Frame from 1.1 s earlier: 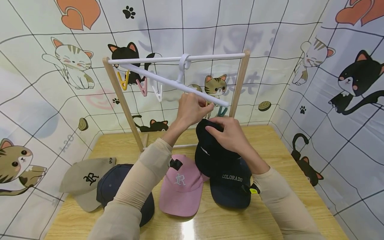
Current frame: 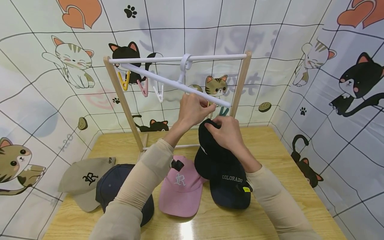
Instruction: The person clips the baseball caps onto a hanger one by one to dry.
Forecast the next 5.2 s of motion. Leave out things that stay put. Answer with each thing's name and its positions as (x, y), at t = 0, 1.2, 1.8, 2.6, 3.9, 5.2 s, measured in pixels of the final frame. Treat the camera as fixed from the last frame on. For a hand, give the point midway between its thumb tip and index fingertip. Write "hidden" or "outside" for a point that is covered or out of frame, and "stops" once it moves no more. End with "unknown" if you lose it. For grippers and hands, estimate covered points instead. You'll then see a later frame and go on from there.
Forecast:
black baseball cap: (210, 150) (210, 145) (209, 143) (206, 138) (204, 132) (200, 130)
left hand: (213, 109) (213, 108) (213, 108) (209, 107) (209, 101) (228, 135)
right hand: (211, 125) (213, 120) (211, 118) (209, 119) (230, 124) (246, 131)

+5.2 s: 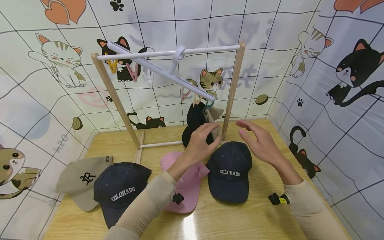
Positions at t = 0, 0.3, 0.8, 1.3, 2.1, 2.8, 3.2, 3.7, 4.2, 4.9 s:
navy Colorado cap: (229, 172) (229, 172) (229, 172) (229, 176) (227, 187) (220, 191) (215, 190) (212, 189) (210, 189) (208, 187)
left hand: (223, 131) (233, 139) (236, 144) (234, 145) (235, 157) (227, 164) (223, 165) (218, 164) (215, 163) (213, 163)
right hand: (241, 126) (244, 126) (241, 125) (237, 122) (233, 118) (219, 113) (209, 110) (195, 106) (186, 103) (186, 100)

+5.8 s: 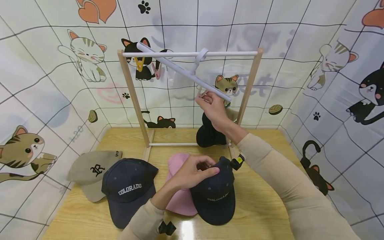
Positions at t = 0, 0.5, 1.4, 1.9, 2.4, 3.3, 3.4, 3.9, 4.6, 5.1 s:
navy Colorado cap: (215, 191) (214, 190) (212, 191) (212, 191) (212, 191) (210, 190) (211, 189) (213, 188) (212, 187) (211, 177)
white hanger with colored clips: (190, 76) (192, 75) (193, 75) (193, 74) (194, 74) (192, 79) (192, 79) (196, 80) stops
left hand: (220, 170) (219, 170) (216, 171) (215, 172) (215, 172) (217, 173) (218, 173) (221, 172) (220, 171) (218, 161)

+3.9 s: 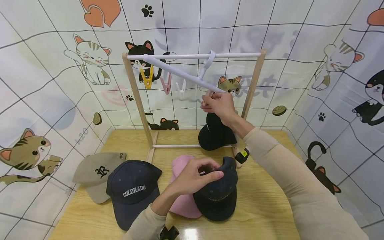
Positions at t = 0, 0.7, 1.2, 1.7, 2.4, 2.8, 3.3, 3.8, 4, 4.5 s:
navy Colorado cap: (217, 189) (215, 188) (214, 179) (213, 172) (211, 158) (211, 152) (211, 144) (210, 141) stops
white hanger with colored clips: (199, 82) (200, 82) (200, 83) (201, 83) (202, 85) (203, 86) (204, 87) stops
left hand: (224, 174) (223, 173) (221, 162) (220, 151) (218, 136) (215, 129) (212, 121) (210, 119) (208, 118) (207, 118)
right hand: (206, 97) (207, 94) (208, 96) (209, 97) (210, 98) (212, 98) stops

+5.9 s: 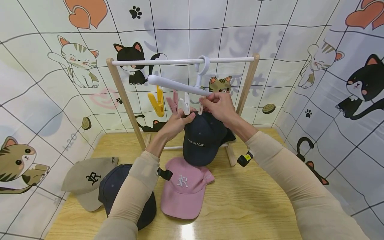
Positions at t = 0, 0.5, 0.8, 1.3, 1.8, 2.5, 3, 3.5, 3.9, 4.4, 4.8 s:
white hanger with colored clips: (197, 91) (196, 91) (195, 91) (194, 91) (192, 90) (189, 88) stops
left hand: (199, 115) (199, 111) (199, 110) (198, 109) (197, 106) (191, 115) (186, 134) (186, 148) (187, 154) (188, 155) (190, 159)
right hand: (203, 100) (202, 102) (202, 102) (202, 102) (202, 101) (201, 101) (204, 100) (207, 102) (206, 103) (197, 104) (192, 103)

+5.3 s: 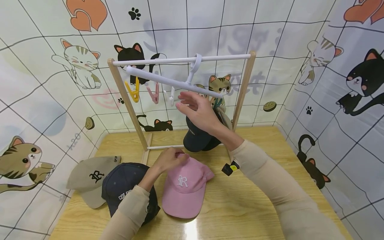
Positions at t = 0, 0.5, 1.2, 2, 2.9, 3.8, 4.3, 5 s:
pink baseball cap: (185, 185) (184, 189) (183, 190) (184, 190) (185, 188) (188, 171) (188, 165) (189, 152)
left hand: (189, 156) (188, 158) (187, 158) (190, 158) (190, 162) (188, 153) (186, 144) (182, 129)
right hand: (181, 99) (172, 96) (169, 93) (169, 91) (172, 92) (174, 97) (176, 100) (178, 100)

